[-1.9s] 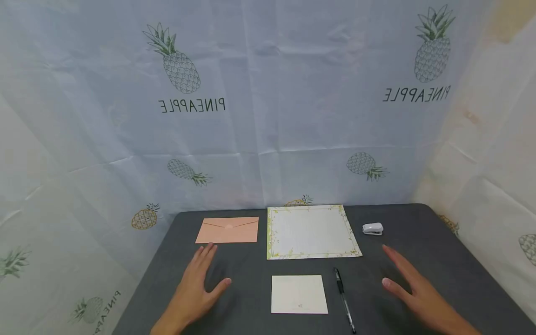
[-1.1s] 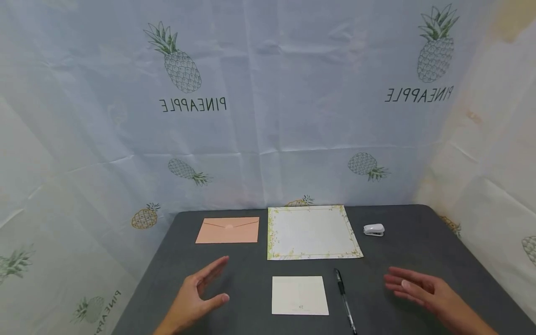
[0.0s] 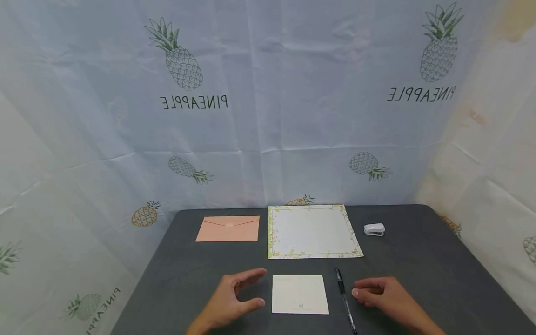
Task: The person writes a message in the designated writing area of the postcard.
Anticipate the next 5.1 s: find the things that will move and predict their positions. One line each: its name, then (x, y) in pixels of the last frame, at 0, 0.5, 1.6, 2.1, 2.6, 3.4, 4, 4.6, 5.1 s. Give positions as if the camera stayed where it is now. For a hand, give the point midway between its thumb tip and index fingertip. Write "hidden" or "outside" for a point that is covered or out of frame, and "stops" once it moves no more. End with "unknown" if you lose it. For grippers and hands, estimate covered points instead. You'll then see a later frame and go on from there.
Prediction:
black pen with clear barrel: (346, 301) (346, 302) (333, 289) (317, 291) (314, 290) (319, 284) (319, 286) (362, 271) (359, 271)
black pen cap: (339, 278) (339, 278) (315, 273) (296, 287) (292, 290) (291, 285) (292, 287) (253, 269) (256, 271)
left hand: (263, 289) (273, 293) (286, 292) (294, 287) (295, 296) (299, 291) (297, 292) (254, 275) (257, 276)
right hand: (357, 292) (345, 299) (330, 291) (316, 297) (310, 296) (305, 284) (305, 289) (348, 271) (342, 269)

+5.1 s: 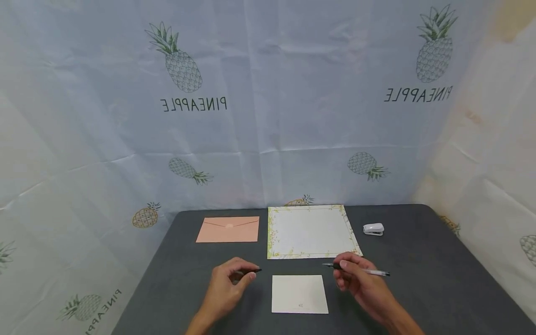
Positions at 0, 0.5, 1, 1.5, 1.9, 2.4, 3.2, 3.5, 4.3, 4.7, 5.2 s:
black pen with clear barrel: (357, 269) (351, 268) (347, 268) (345, 269) (344, 270) (346, 268) (342, 265) (336, 262) (317, 269) (314, 273) (312, 276)
black pen cap: (255, 270) (250, 271) (238, 276) (233, 286) (232, 293) stops
left hand: (257, 275) (251, 274) (239, 284) (232, 292) (230, 295) (235, 286) (281, 303) (286, 303) stops
right hand: (340, 267) (334, 268) (331, 267) (328, 269) (327, 270) (329, 268) (325, 264) (318, 262) (301, 273) (299, 276) (298, 278)

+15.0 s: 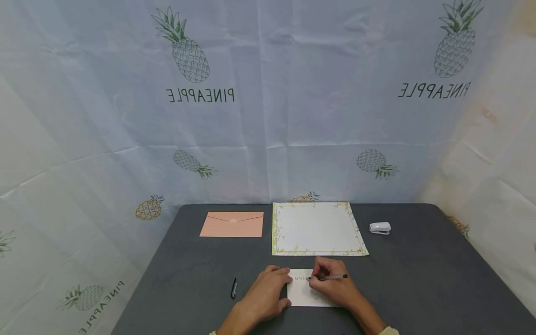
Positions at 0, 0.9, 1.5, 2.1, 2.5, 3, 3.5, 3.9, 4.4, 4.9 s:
black pen with clear barrel: (327, 277) (330, 276) (324, 275) (318, 282) (318, 283) (318, 284) (319, 282) stops
right hand: (315, 283) (315, 281) (308, 280) (304, 288) (304, 290) (303, 291) (306, 288) stops

